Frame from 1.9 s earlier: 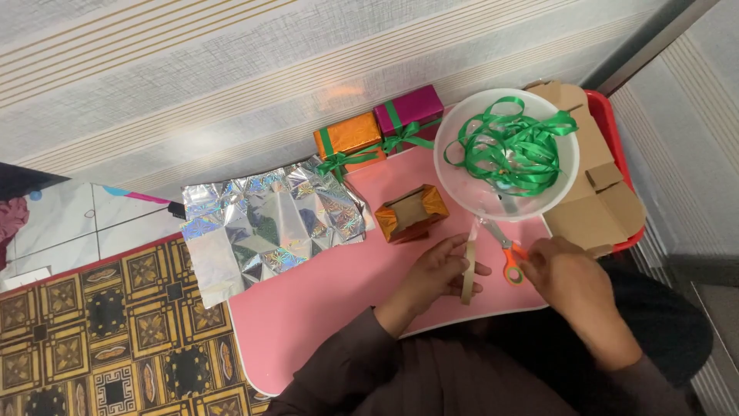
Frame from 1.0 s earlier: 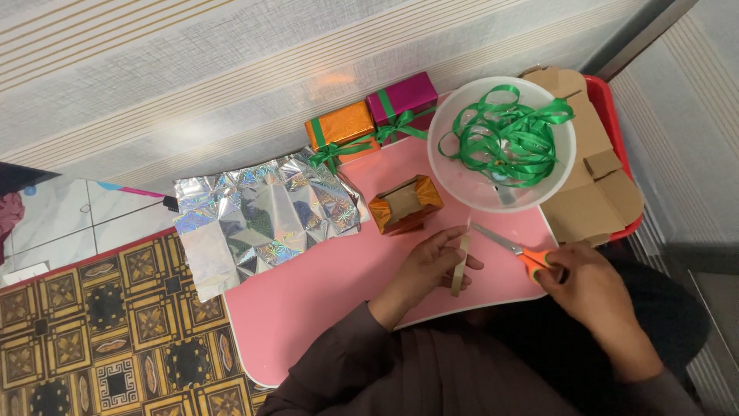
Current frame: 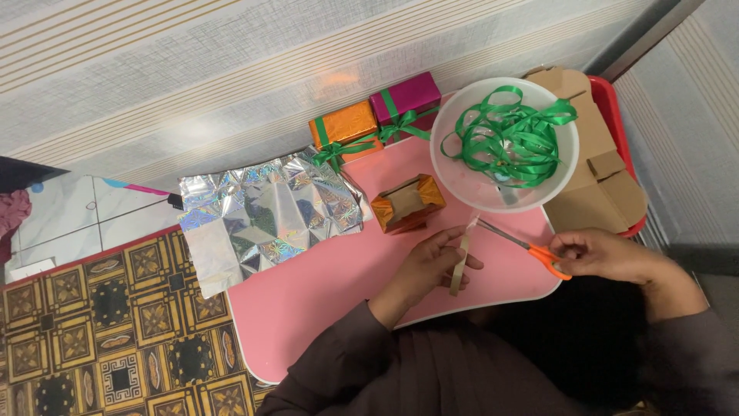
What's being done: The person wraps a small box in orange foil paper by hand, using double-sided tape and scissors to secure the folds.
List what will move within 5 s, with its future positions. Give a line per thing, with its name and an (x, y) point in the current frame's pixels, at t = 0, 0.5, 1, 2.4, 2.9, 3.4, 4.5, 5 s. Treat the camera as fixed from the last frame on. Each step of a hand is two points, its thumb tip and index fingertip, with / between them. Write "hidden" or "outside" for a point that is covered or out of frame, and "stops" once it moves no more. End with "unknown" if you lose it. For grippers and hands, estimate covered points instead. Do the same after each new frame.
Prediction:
roll of tape: (460, 265) (458, 265) (459, 265) (434, 261) (437, 260) (436, 267) stops
orange-handled scissors: (531, 248) (525, 251) (522, 247) (517, 239) (504, 227) (504, 243) stops
left hand: (462, 251)/(469, 230) (461, 251)/(471, 230) (462, 251)/(471, 229) (467, 279)/(470, 248) (474, 275)/(473, 234) (414, 268)/(413, 246) (398, 235)/(377, 211) (393, 220)/(366, 198)
right hand: (554, 267)/(555, 266) (550, 268)/(550, 267) (547, 261)/(546, 263) (537, 256)/(538, 250) (482, 224)/(494, 215) (483, 215)/(488, 214) (459, 204)/(452, 182) (456, 209)/(442, 177)

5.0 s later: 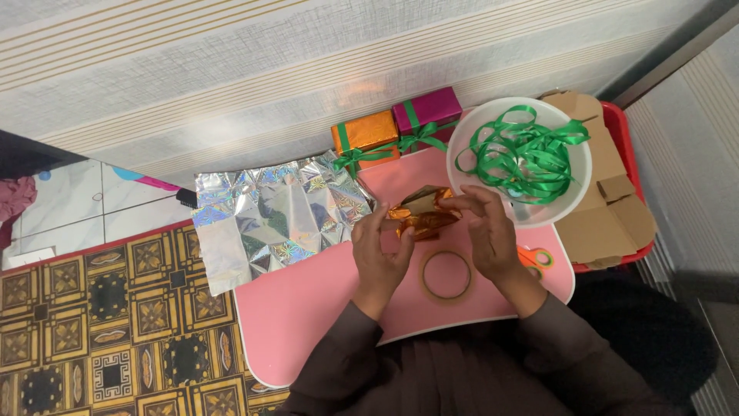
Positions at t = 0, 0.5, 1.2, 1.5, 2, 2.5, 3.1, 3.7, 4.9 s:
left hand: (411, 227)/(386, 203) (405, 223)/(368, 193) (409, 238)/(370, 209) (403, 244)/(387, 224) (401, 232)/(395, 226) (398, 227)/(394, 225) (399, 226)/(394, 225) (395, 224)/(392, 226) (394, 218)/(386, 206)
right hand: (478, 219)/(463, 187) (475, 218)/(459, 186) (478, 217)/(456, 187) (501, 243)/(485, 198) (494, 234)/(465, 198) (471, 274)/(447, 232) (463, 253)/(448, 222) (462, 256)/(446, 219) (445, 248)/(428, 220)

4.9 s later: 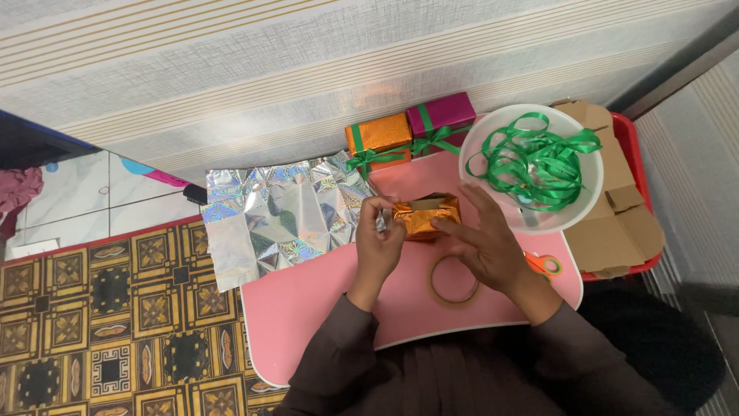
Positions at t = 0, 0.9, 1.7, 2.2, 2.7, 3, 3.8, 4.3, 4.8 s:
left hand: (400, 219)/(391, 206) (401, 228)/(420, 205) (401, 224)/(414, 219) (400, 224)/(413, 222) (404, 226)/(415, 226) (405, 228)/(416, 225) (422, 220)/(422, 213) (423, 221)/(423, 215) (429, 219)/(427, 214)
right hand: (450, 250)/(434, 221) (456, 232)/(432, 225) (462, 243)/(438, 233) (464, 238)/(442, 226) (468, 227)/(439, 224) (467, 225)/(442, 222) (473, 211)/(442, 213) (469, 203)/(473, 216) (458, 202)/(455, 203)

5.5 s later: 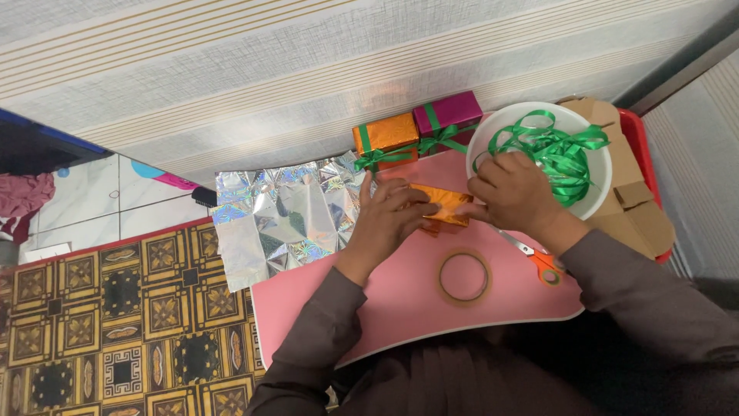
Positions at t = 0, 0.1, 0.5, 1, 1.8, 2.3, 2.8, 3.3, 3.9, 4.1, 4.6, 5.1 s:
left hand: (432, 222)/(435, 207) (430, 223)/(434, 208) (431, 224)/(435, 209) (431, 225)/(436, 209) (431, 227)/(436, 209) (431, 228)/(436, 210) (431, 227)/(438, 201) (431, 223)/(441, 212) (434, 225)/(442, 215) (434, 221)/(443, 211) (427, 231)/(380, 179) (430, 254)/(399, 213)
right hand: (450, 211)/(480, 188) (449, 209)/(480, 189) (451, 201)/(483, 191) (451, 207)/(485, 196) (451, 210)/(453, 199) (454, 209)/(451, 210) (451, 216)/(456, 207) (458, 214)/(470, 201) (454, 248)/(453, 213) (476, 240)/(482, 218) (445, 246)/(471, 208) (443, 230)/(459, 190)

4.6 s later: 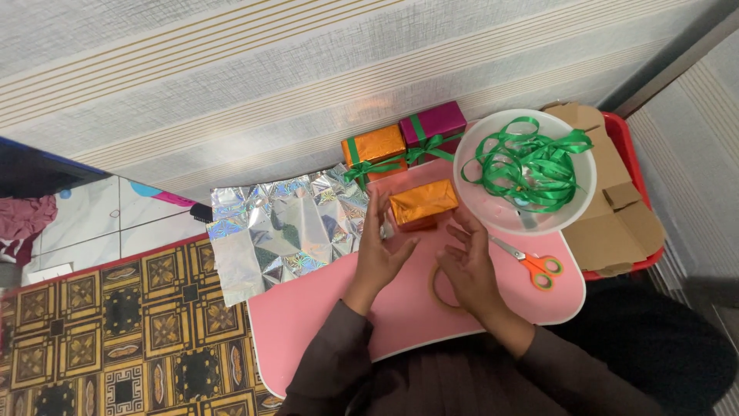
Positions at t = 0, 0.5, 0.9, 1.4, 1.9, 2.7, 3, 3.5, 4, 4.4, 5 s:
roll of tape: (454, 285) (454, 285) (454, 285) (460, 277) (456, 281) (479, 291) (474, 289) (472, 280) (470, 280) (467, 278) (463, 275)
orange-handled scissors: (524, 259) (524, 259) (524, 259) (524, 259) (524, 259) (524, 259) (524, 259) (524, 259) (526, 264) (524, 270) (539, 284)
left hand: (420, 236)/(372, 186) (424, 259)/(392, 219) (424, 267)/(420, 258) (446, 265)/(441, 250) (450, 271)/(444, 255) (498, 286)/(491, 250) (487, 258)/(489, 238) (483, 248)/(486, 235) (479, 249)/(483, 245) (473, 247)/(479, 245) (467, 247)/(476, 246)
right hand: (438, 251)/(463, 212) (436, 234)/(451, 194) (514, 239)/(510, 230) (495, 264)/(480, 248) (485, 273)/(482, 267) (505, 249)/(506, 248) (497, 235)/(501, 234) (494, 227)/(487, 215) (534, 282)/(548, 283) (541, 291)/(547, 284) (567, 306)/(568, 290)

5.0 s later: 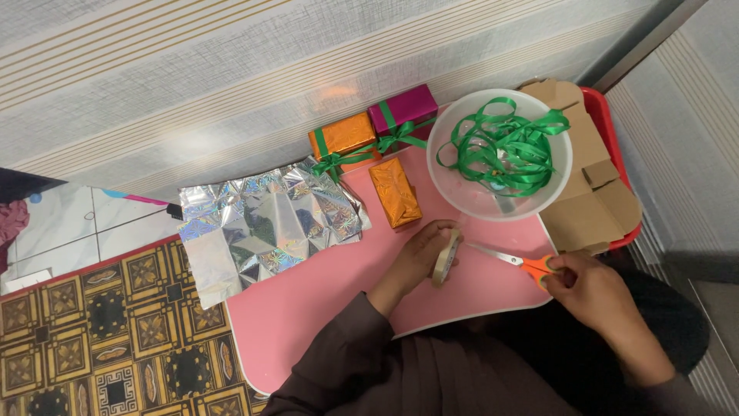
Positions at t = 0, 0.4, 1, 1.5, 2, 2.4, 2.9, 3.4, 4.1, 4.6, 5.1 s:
roll of tape: (445, 259) (444, 259) (443, 259) (445, 259) (422, 267) (412, 264) (407, 263) (409, 269) stops
orange-handled scissors: (522, 263) (524, 275) (510, 256) (504, 254) (503, 251) (491, 253) (488, 245) stops
left hand: (449, 230)/(458, 228) (447, 230)/(457, 229) (447, 230)/(456, 231) (448, 231)/(459, 231) (447, 281)/(439, 248) (444, 283)/(436, 246) (441, 285)/(436, 256) (398, 259)/(393, 242) (401, 235)/(386, 215) (407, 224)/(401, 208) (428, 243)/(423, 230)
right hand: (551, 282)/(552, 266) (546, 306)/(536, 297) (534, 277)/(530, 279) (529, 273)/(531, 278) (520, 269)/(529, 271) (515, 271)/(517, 253) (485, 215)/(481, 201) (467, 212)/(470, 204) (469, 213)/(466, 184) (465, 215)/(463, 189) (474, 217)/(481, 190)

